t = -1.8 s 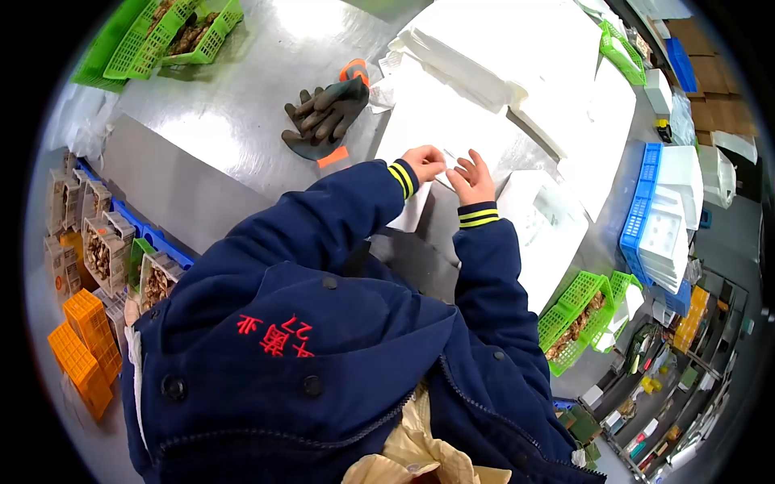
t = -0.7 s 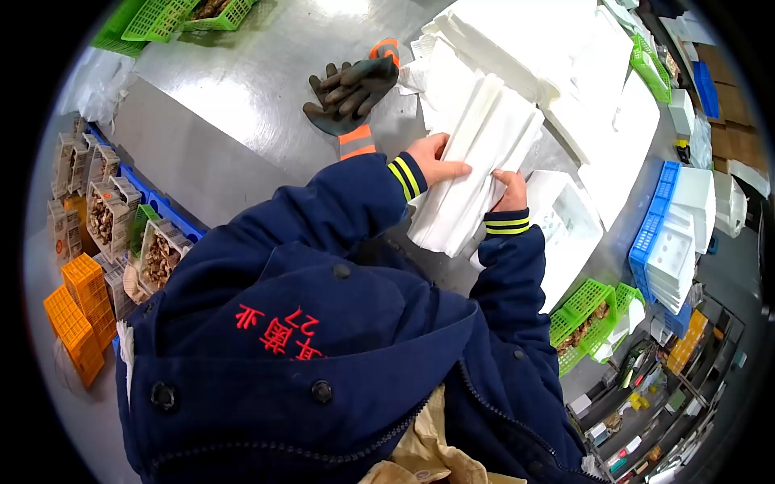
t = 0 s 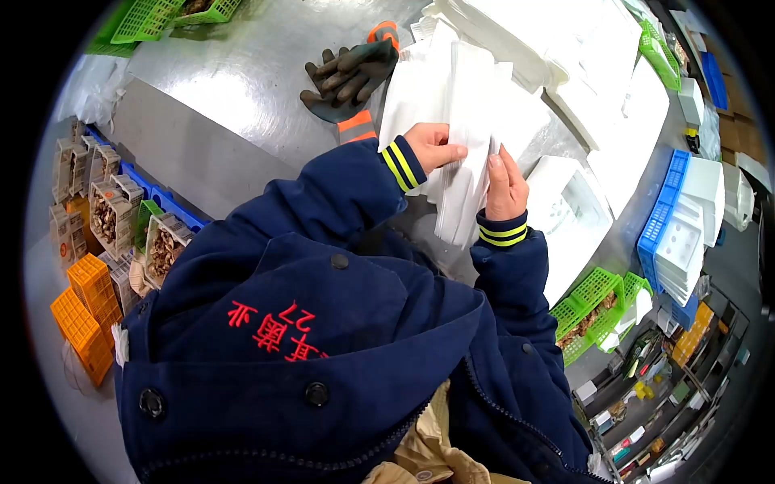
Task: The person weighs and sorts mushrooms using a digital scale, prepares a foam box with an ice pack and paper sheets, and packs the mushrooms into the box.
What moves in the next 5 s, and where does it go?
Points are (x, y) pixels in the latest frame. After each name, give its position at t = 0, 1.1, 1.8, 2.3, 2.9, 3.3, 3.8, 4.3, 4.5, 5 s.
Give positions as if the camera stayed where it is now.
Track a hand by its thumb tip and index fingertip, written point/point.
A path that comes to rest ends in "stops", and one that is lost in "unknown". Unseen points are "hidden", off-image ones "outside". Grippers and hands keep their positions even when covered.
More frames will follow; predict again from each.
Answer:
stack of thin white paper sheets: (442, 121) (435, 121) (425, 120) (421, 145) stops
thin white paper sheet: (484, 139) (473, 139) (600, 165) (634, 243) (627, 269) (619, 249) (597, 281) (562, 272) stops
left hand: (467, 150)/(468, 148) (457, 149)/(461, 147) (417, 83)/(406, 58) (604, 200)/(596, 186) (599, 242)/(596, 228) (592, 232)/(588, 220) (593, 270)/(598, 239) (506, 288)/(511, 276) (526, 311)/(553, 290) (529, 285)/(546, 278)
right hand: (496, 157)/(489, 139) (461, 155)/(470, 134) (704, 218)/(691, 187) (669, 274)/(675, 265) (593, 251)/(590, 235) (619, 286)/(629, 245) (604, 262)/(600, 228) (545, 305)/(542, 295) (537, 288)/(531, 279) (542, 295)/(544, 280)

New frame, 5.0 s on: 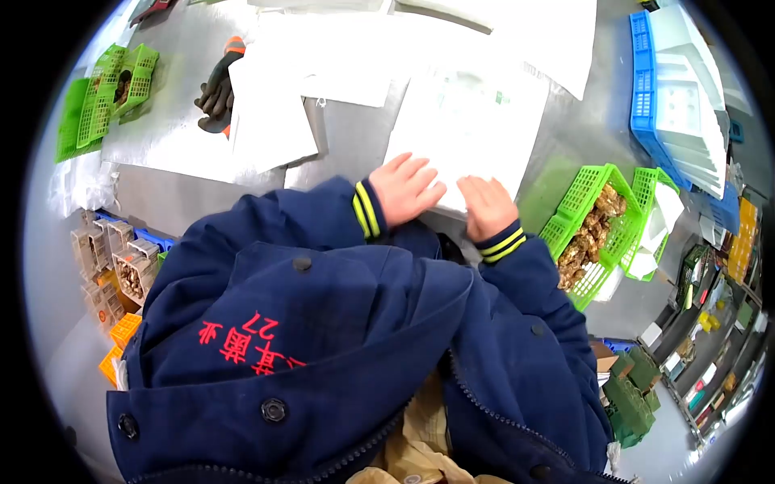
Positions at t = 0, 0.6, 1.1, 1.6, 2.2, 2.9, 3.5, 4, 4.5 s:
thin white paper sheet: (454, 157) (461, 171) (451, 168) (458, 152) (394, 178) hidden hidden hidden hidden
thin white paper sheet: hidden hidden hidden hidden (260, 107) (447, 130) (456, 139) (461, 131) (494, 157)
left hand: (423, 196)/(442, 180) (436, 160)/(446, 151) (435, 177)/(436, 172) (450, 183)/(448, 175) (277, 128)/(261, 119) (416, 143)/(426, 113) (457, 107)/(468, 76) (457, 93)/(469, 83) (452, 156)/(443, 101)
right hand: (468, 208)/(458, 187) (469, 158)/(469, 155) (456, 196)/(466, 182) (458, 185)/(468, 175) (334, 133)/(340, 129) (480, 133)/(516, 112) (473, 136)/(503, 112) (469, 128)/(478, 118) (503, 185)/(509, 168)

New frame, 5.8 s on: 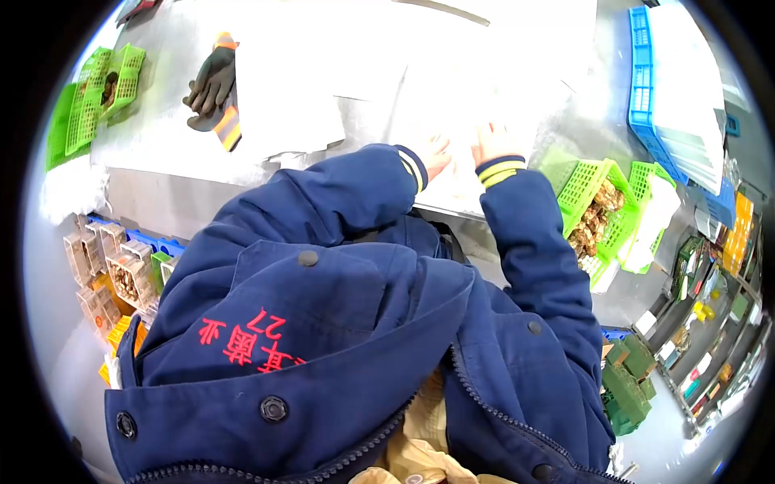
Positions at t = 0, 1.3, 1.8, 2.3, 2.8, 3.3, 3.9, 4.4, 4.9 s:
stack of thin white paper sheets: (286, 99) (286, 99) (286, 99) (279, 84) (285, 93) (282, 106) (264, 107) stops
thin white paper sheet: (463, 151) (446, 166) stops
thin white paper sheet: hidden hidden hidden hidden hidden (294, 115) (352, 87) (503, 99) (480, 89)
left hand: (434, 165)/(438, 156) (379, 187)/(383, 178) (251, 111)/(240, 112) (242, 99)/(248, 97) (270, 103)/(282, 99) (267, 110)/(279, 101) (237, 70)/(234, 54) (365, 21)/(399, 27) (458, 47)/(473, 52)
right hand: (468, 152)/(474, 136) (468, 179)/(471, 169) (470, 180)/(473, 175) (465, 166)/(471, 164) (289, 116)/(296, 109) (300, 103)/(303, 99) outside (680, 139)/(664, 105) (546, 98)/(550, 80)

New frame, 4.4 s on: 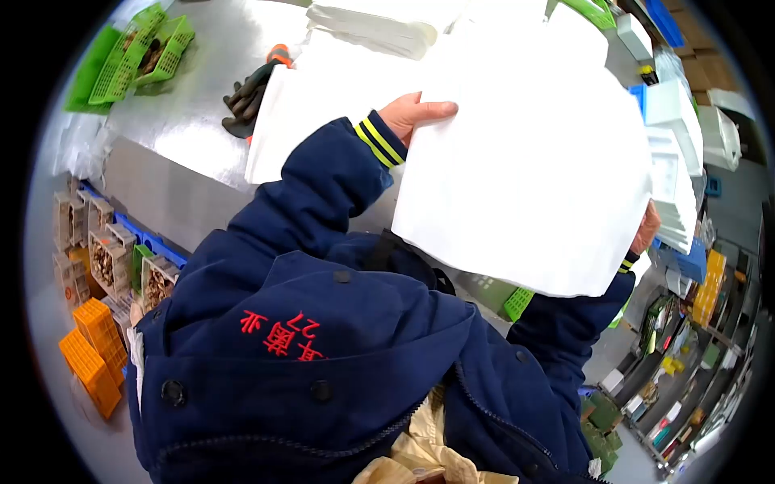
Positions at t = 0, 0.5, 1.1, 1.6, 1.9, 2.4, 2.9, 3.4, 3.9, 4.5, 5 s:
thin white paper sheet: (527, 175) (507, 164) (537, 145) (472, 207) (474, 204) (469, 222) (474, 220) (473, 220) (476, 216) (462, 215) (463, 217)
left hand: (449, 94)/(460, 102) (511, 135)/(514, 137) (486, 152)/(481, 76) (443, 233)/(446, 215) (459, 268)/(492, 241) (456, 234)/(461, 230) (460, 214)/(460, 207) (463, 223)/(465, 215) (468, 213)/(475, 204) (474, 196)/(485, 177) (448, 216)/(458, 193)
right hand: (649, 209)/(640, 185) (556, 178)/(561, 165) (545, 178)/(552, 161) (491, 243)/(484, 237) (482, 235)/(476, 232) (482, 215)/(481, 202) (479, 188)/(492, 169) (484, 176)/(495, 156) (494, 205)/(491, 195) (480, 236)/(477, 228) (477, 228)/(485, 189)

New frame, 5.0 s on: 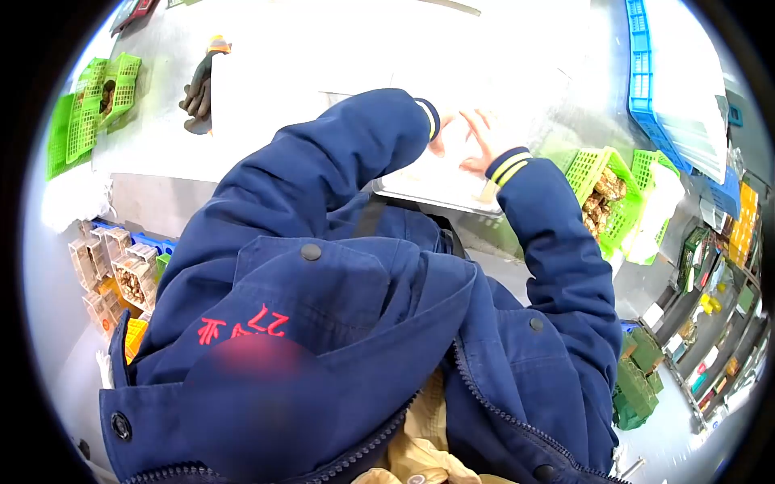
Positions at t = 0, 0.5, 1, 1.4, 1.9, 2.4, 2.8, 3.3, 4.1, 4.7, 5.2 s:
thin white paper sheet: (454, 151) (451, 159) (445, 165) (446, 169) (447, 161) (449, 163) (452, 161) (452, 161) (452, 161) hidden hidden
long embossed white paper sheet: (542, 27) (542, 27) (542, 27) (542, 27) (542, 27) (542, 27) (542, 27) outside (608, 15) (447, 121) (431, 119)
left hand: (431, 154)/(441, 126) (430, 150)/(445, 139) (431, 152)/(439, 145) (428, 167)/(439, 154) (430, 147)/(437, 128) (441, 166)/(444, 156) (445, 171)/(463, 145) (453, 172)/(471, 148) (498, 18)/outside (326, 126)/(329, 124) (381, 156)/(400, 122)
right hand: (466, 162)/(464, 116) (476, 157)/(470, 147) (459, 165)/(455, 157) (460, 183)/(448, 161) (455, 157)/(458, 139) (452, 175)/(456, 160) (543, 42)/(543, 39) (514, 28)/(516, 28) (640, 263)/(639, 261) (591, 237)/(592, 233) (587, 169)/(585, 159)

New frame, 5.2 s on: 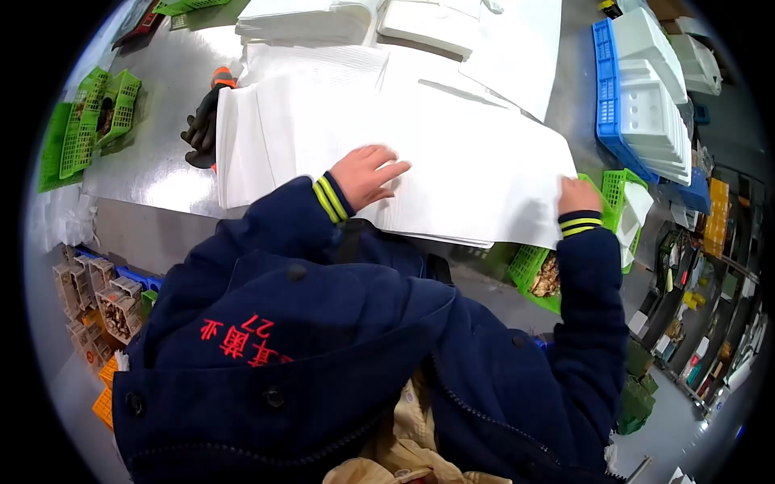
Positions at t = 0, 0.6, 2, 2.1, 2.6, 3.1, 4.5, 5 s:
long embossed white paper sheet: outside outside outside outside outside outside (517, 89) (454, 148)
left hand: (387, 196)/(406, 165) (420, 185)/(430, 149) (454, 12)/(452, 12) outside/(449, 1) outside (529, 40)/(535, 38) (461, 83)/(469, 78) (380, 186)/(378, 185)
right hand: (562, 196)/(560, 187) (478, 179)/(493, 158) (482, 154)/(488, 144) (483, 155)/(488, 146) (485, 156)/(488, 148) (512, 135)/(545, 120) (540, 169)/(547, 158) (445, 228)/(444, 227)

